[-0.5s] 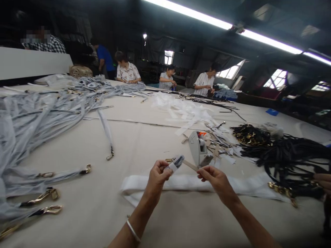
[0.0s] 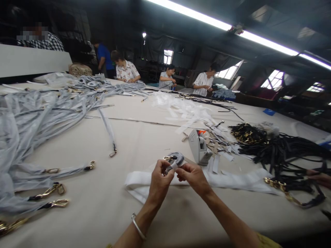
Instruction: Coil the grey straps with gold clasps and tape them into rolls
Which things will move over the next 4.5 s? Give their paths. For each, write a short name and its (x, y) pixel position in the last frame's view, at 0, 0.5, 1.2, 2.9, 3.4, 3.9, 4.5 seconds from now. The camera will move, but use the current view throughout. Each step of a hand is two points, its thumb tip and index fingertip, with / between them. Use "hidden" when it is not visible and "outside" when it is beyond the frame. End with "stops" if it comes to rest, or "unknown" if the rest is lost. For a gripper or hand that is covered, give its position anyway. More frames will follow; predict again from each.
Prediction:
grey strap with gold clasps: (175, 161) (188, 196) (215, 172) hidden hidden (200, 167) (152, 133)
left hand: (174, 170)/(169, 168) (185, 194)/(183, 187) (160, 160)/(156, 157) (227, 216)/(225, 210) (219, 213)/(220, 214) (218, 228)/(216, 219) (95, 166)/(97, 163)

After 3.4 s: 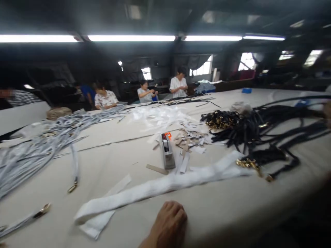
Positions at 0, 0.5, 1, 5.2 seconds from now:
grey strap with gold clasps: hidden (157, 171) (123, 150) (123, 150)
left hand: (185, 221)/(185, 222) (186, 241)/(183, 230) (42, 212)/(48, 207) outside

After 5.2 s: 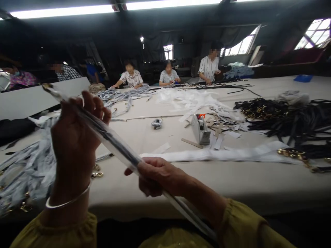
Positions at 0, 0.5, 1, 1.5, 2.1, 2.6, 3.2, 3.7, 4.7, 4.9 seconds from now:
grey strap with gold clasps: (122, 150) (196, 223) (174, 189) (193, 180) (184, 177) (174, 212) (164, 165) (149, 186) (152, 182) (150, 154)
right hand: (140, 165)/(131, 176) (237, 218)/(242, 230) (186, 183)/(186, 193) (218, 192)/(217, 206) (184, 191)/(173, 189) (185, 218)/(192, 235) (164, 183)/(163, 185) (146, 177)/(136, 198) (152, 167)/(145, 195) (156, 138)/(136, 151)

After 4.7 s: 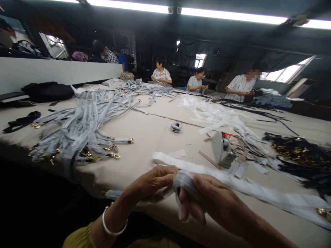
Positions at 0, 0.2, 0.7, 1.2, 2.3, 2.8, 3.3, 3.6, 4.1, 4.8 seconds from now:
grey strap with gold clasps: (185, 187) (190, 158) (186, 152) (180, 172) (203, 197) (202, 197) (192, 186) (190, 183) (190, 182) (190, 177)
left hand: (178, 177)/(175, 187) (167, 162)/(179, 173) (178, 170)/(186, 182) (174, 191)/(175, 186) (197, 200)/(192, 193) (195, 200)/(195, 194) (191, 195)/(193, 193) (188, 191)/(191, 185) (187, 189)/(189, 190) (184, 182)/(187, 185)
right hand: (195, 173)/(180, 199) (208, 145)/(186, 152) (185, 157)/(177, 147) (178, 187)/(181, 183) (207, 174)/(206, 201) (207, 173)/(201, 188) (197, 185)/(196, 183) (194, 193)/(195, 197) (205, 161)/(204, 164) (209, 156)/(210, 159)

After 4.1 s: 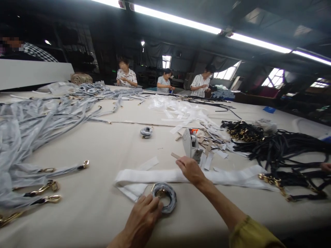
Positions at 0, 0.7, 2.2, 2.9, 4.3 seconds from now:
grey strap with gold clasps: (163, 197) (162, 191) (166, 195) (165, 206) (176, 204)
brown and white cardboard strip: (178, 158) (182, 158) (159, 193) (167, 194) (168, 204)
left hand: (160, 208)/(163, 208) (157, 200)/(161, 202) (163, 201)/(158, 205) (166, 214)/(164, 212) (170, 206)/(166, 204)
right hand: (177, 166)/(177, 169) (180, 159)/(182, 162) (171, 218)/(161, 213) (169, 204)/(171, 198) (190, 188)/(187, 190)

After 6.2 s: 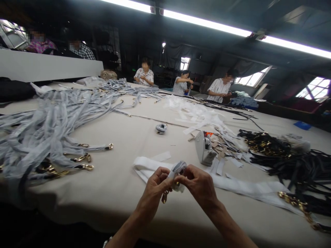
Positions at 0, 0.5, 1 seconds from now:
grey strap with gold clasps: (177, 176) (172, 178) (168, 180)
left hand: (174, 175)/(171, 177) (178, 197)/(179, 199) (133, 171)/(137, 169)

